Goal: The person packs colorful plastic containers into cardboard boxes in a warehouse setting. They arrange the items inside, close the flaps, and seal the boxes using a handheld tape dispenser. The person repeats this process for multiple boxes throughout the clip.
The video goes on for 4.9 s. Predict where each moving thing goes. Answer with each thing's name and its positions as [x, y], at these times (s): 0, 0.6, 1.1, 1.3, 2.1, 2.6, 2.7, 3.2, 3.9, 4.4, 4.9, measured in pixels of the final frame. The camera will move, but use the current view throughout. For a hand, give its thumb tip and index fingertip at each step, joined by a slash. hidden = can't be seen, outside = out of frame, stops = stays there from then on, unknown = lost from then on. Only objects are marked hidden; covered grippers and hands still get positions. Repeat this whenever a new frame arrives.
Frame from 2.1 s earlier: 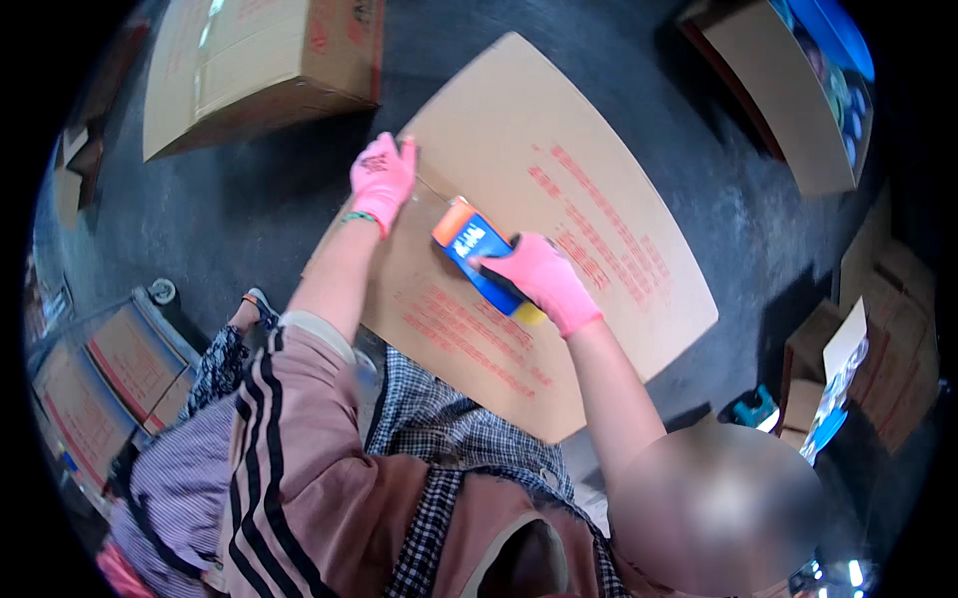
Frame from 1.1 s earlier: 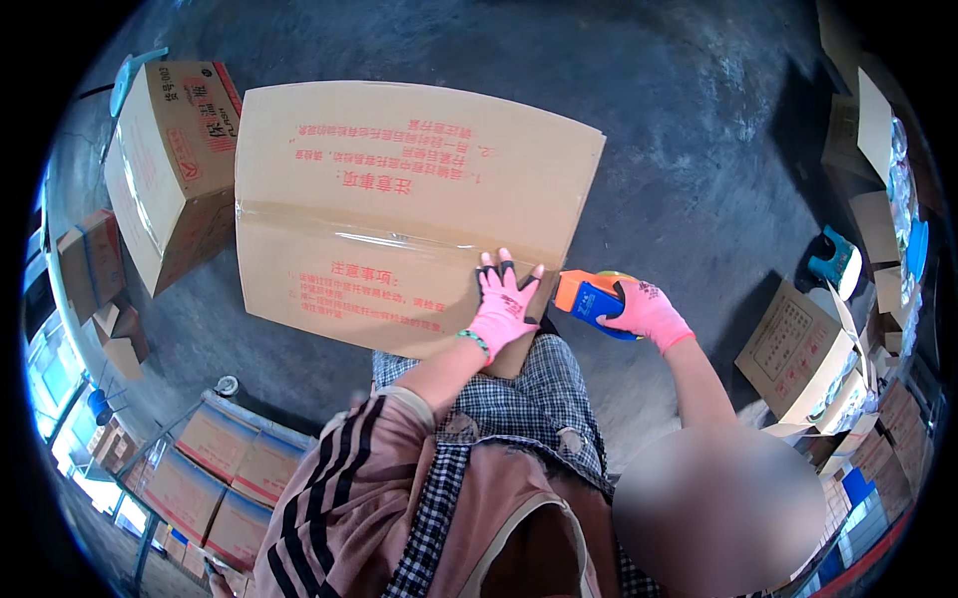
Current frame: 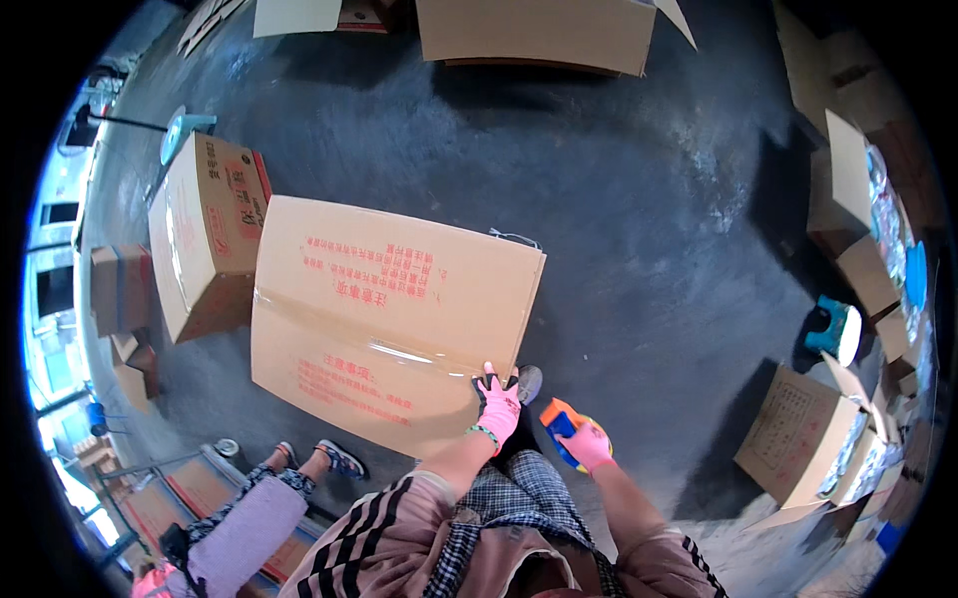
blue and orange tape dispenser: [566, 429] [660, 473] [698, 371] [735, 336] [726, 117] [724, 127] [724, 129] [721, 139] [728, 109] [683, 105] [748, 8]
cardboard box with red print: [389, 326] [386, 317] [391, 308] [378, 289] [421, 109] stops
cardboard box with red print: [539, 33] [539, 33] [539, 33] [539, 33] [539, 33] [539, 33] [539, 33] [539, 33] outside outside outside
blue plastic basin: outside outside outside outside outside [421, 30] [365, 102] [321, 278] [330, 221] stops
left hand: [514, 402]/[512, 373] [487, 392]/[470, 359] [485, 407]/[472, 391] [512, 327]/[515, 325] outside [395, 130]/[402, 133] [372, 217]/[376, 214] [405, 317]/[435, 296] [538, 18]/[536, 37] [523, 50]/[523, 59] [619, 34]/[629, 46]
right hand: [558, 436]/[581, 431] [658, 466]/[670, 476] [706, 382]/[715, 387] [737, 344]/[741, 363] [698, 104]/[712, 126] [695, 100]/[710, 119] [690, 106]/[704, 125] [733, 162]/[744, 183] [720, 97]/[723, 111] [684, 91]/[687, 95] [746, 18]/[742, 23]

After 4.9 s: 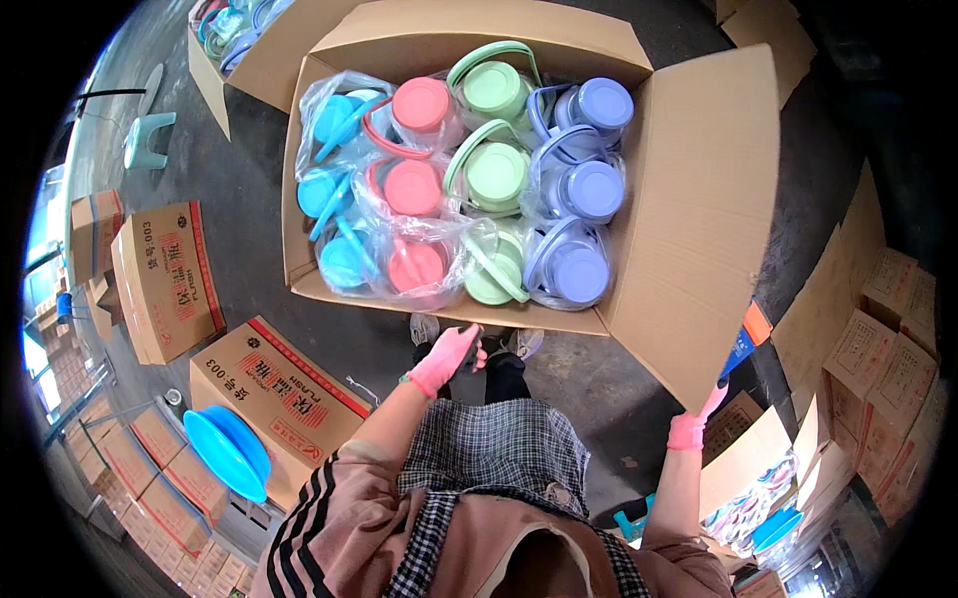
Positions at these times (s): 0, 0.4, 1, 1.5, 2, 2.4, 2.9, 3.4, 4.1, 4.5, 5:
blue and orange tape dispenser: [744, 338] [744, 354] [726, 342] [721, 333] [707, 307] [707, 312] [702, 325] [700, 325] [689, 316] [680, 327] [687, 299]
cardboard box with red print: [472, 179] [470, 172] [472, 155] [476, 150] [471, 149] [471, 150] [477, 146] [479, 146] [479, 137] [477, 144] [461, 145]
green-lidded flask: [495, 173] [495, 173] [495, 173] [498, 172] [501, 170] [505, 179] [480, 185] [496, 164] [487, 178] [514, 159] [500, 163]
left hand: [475, 324]/[480, 341] [529, 269]/[515, 251] [525, 276]/[522, 232] [532, 189]/[534, 137] [523, 202]/[554, 156] [518, 214]/[511, 172] [457, 195]/[459, 201] [518, 148]/[520, 163] [497, 223]/[512, 198] [523, 192]/[523, 147] [539, 179]/[539, 144]
right hand: [711, 363]/[707, 350] [716, 372]/[716, 369] [703, 355]/[698, 356] [714, 344]/[705, 344] [705, 326]/[703, 328] [709, 333]/[703, 328] [703, 349]/[697, 341] [705, 348]/[698, 340] [695, 336]/[691, 334] [690, 352]/[684, 345] [699, 330]/[695, 318]

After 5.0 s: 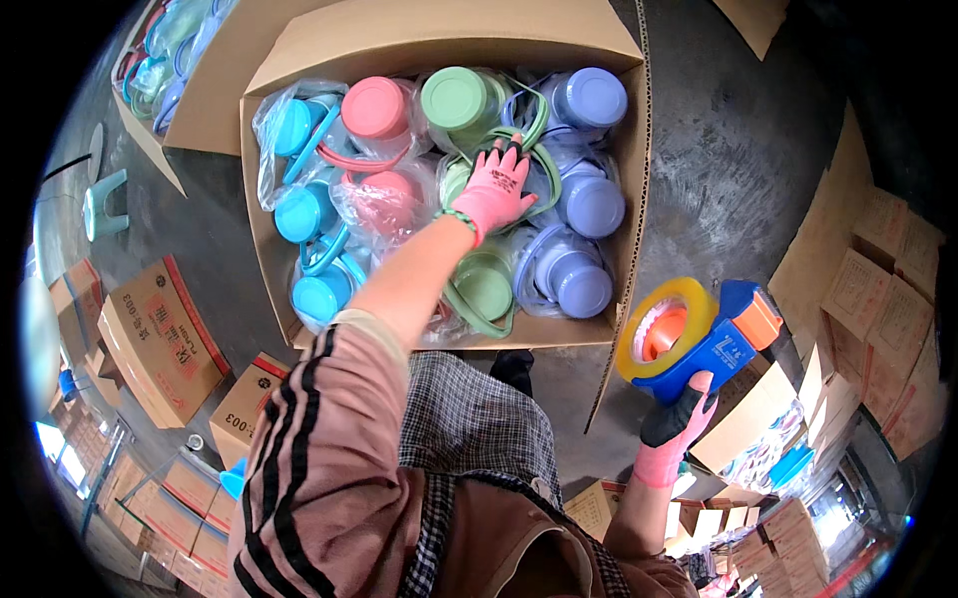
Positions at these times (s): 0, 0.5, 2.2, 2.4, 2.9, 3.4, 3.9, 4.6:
blue and orange tape dispenser: [698, 338] [694, 321] [577, 237] [574, 231] stops
cardboard box with red print: [446, 187] [440, 190] [428, 184] [424, 179] [435, 178] stops
green-lidded flask: [486, 182] [477, 199] stops
pink flask in plastic bag: [385, 200] [385, 200] [385, 200] [378, 212] [361, 215] [388, 210] [408, 194] [401, 195]
left hand: [531, 197]/[525, 156] [514, 301]/[497, 279] [397, 290]/[387, 251] [415, 288]/[404, 261] [394, 282]/[376, 261] [392, 217]/[403, 200] [405, 196]/[388, 172] [375, 174]/[355, 146]
right hand: [709, 376]/[703, 349] [712, 361]/[704, 333] [575, 245]/[583, 238] [574, 241]/[581, 235] [580, 242]/[587, 237] [577, 244]/[582, 239] [574, 242]/[581, 237] [581, 236]/[583, 231]

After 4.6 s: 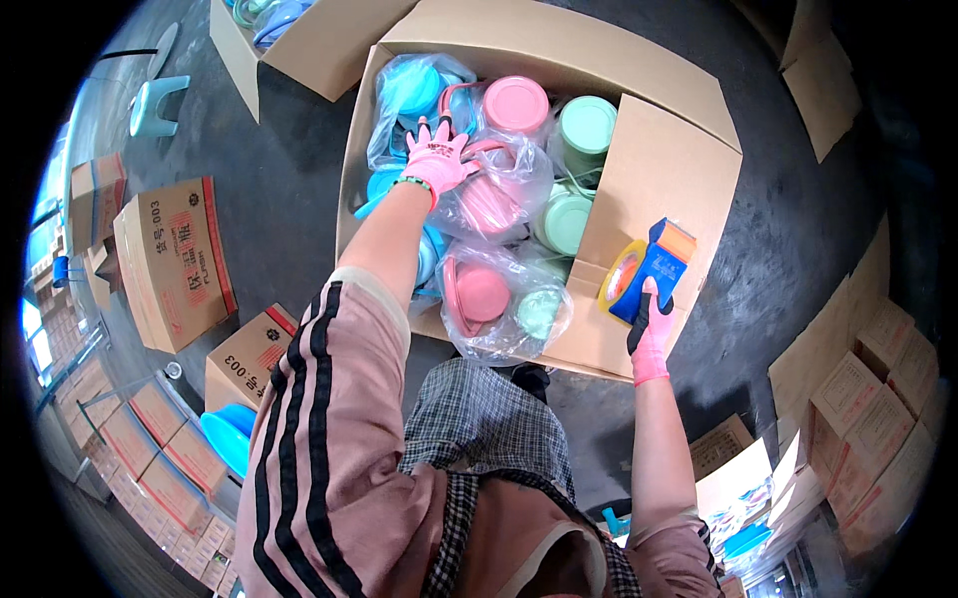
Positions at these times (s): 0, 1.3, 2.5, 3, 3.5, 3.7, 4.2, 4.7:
cardboard box with red print: [531, 191] [519, 202] [515, 191] [511, 193] [517, 199] [513, 200] [517, 197] [515, 191]
pink flask in plastic bag: [493, 194] [503, 205] [464, 173] [443, 192] stops
blue-lidded flask: [386, 187] [386, 187] [386, 187] [386, 187] [414, 180] [414, 175] [393, 200] [374, 184]
left hand: [474, 167]/[461, 134] [520, 267]/[515, 229] [433, 156]/[463, 168] [475, 147]/[449, 109] [415, 136]/[376, 119] [425, 144]/[392, 122] [383, 245]/[383, 233] [337, 220]/[346, 211]
right hand: [649, 279]/[648, 275] [671, 273]/[669, 270] [666, 265]/[660, 263] stops

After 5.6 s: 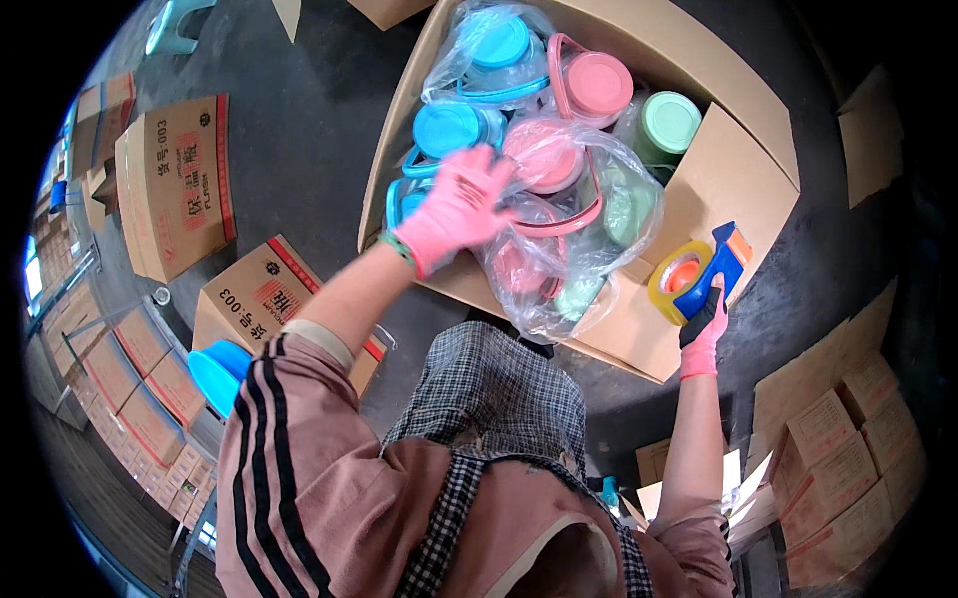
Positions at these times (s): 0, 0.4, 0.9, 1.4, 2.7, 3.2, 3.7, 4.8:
cardboard box with red print: [572, 176] [576, 177] [583, 180] [592, 181] [594, 180] [587, 178] [577, 178] [561, 185]
pink flask in plastic bag: [545, 158] [553, 188] [537, 173] [585, 191] [567, 172] [555, 174] [563, 170] [563, 170]
left hand: [504, 212]/[505, 169] [564, 203]/[549, 168] [506, 183]/[512, 184] [548, 188]/[582, 183] [535, 183]/[551, 174] [514, 217]/[527, 183] [499, 255]/[495, 196] [361, 253]/[342, 243]

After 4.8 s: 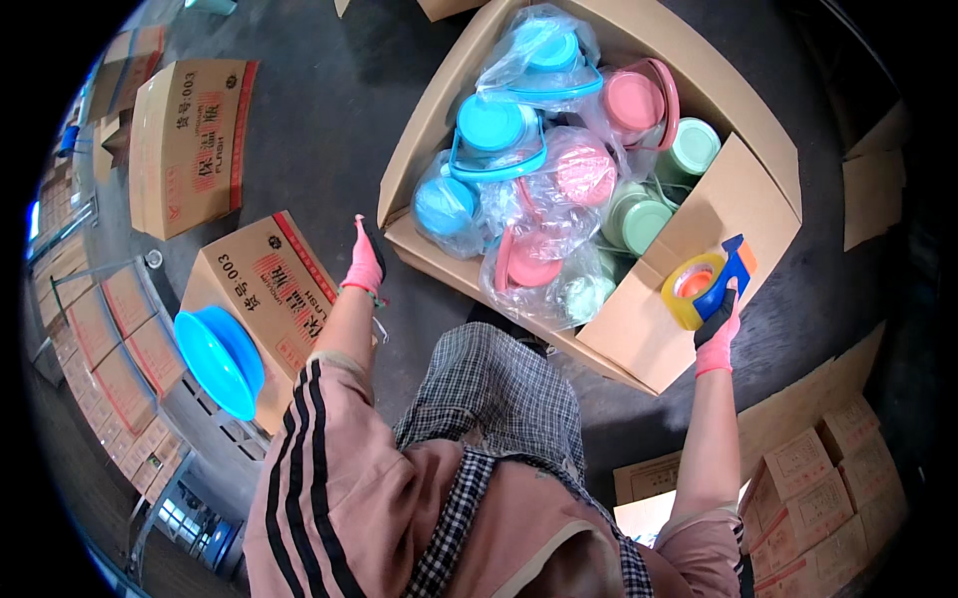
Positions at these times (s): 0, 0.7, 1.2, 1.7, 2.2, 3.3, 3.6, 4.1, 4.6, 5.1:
blue and orange tape dispenser: [708, 283] [707, 282] [705, 289] [799, 289] [713, 295] [806, 219] [787, 227] [732, 248] [677, 253] [661, 237]
cardboard box with red print: [584, 191] [588, 186] [573, 255] [600, 177] [620, 175] [612, 169] [619, 174] [599, 183] [595, 177] [577, 173]
left hand: [375, 233]/[358, 221] [465, 293]/[470, 250] [354, 254]/[358, 259] [533, 255]/[502, 196] [658, 171]/[662, 137] [599, 201]/[582, 152] [589, 208]/[569, 162] [583, 217]/[582, 190] [588, 188]/[584, 177] [541, 154]/[534, 163]
right hand: [735, 279]/[722, 275] [737, 281]/[723, 277] [716, 291]/[703, 283] [793, 301]/[788, 293] [723, 304]/[713, 298] [821, 210]/[811, 216] [835, 211]/[818, 200] [747, 256]/[734, 252] [686, 271]/[695, 250] [672, 265]/[676, 232]

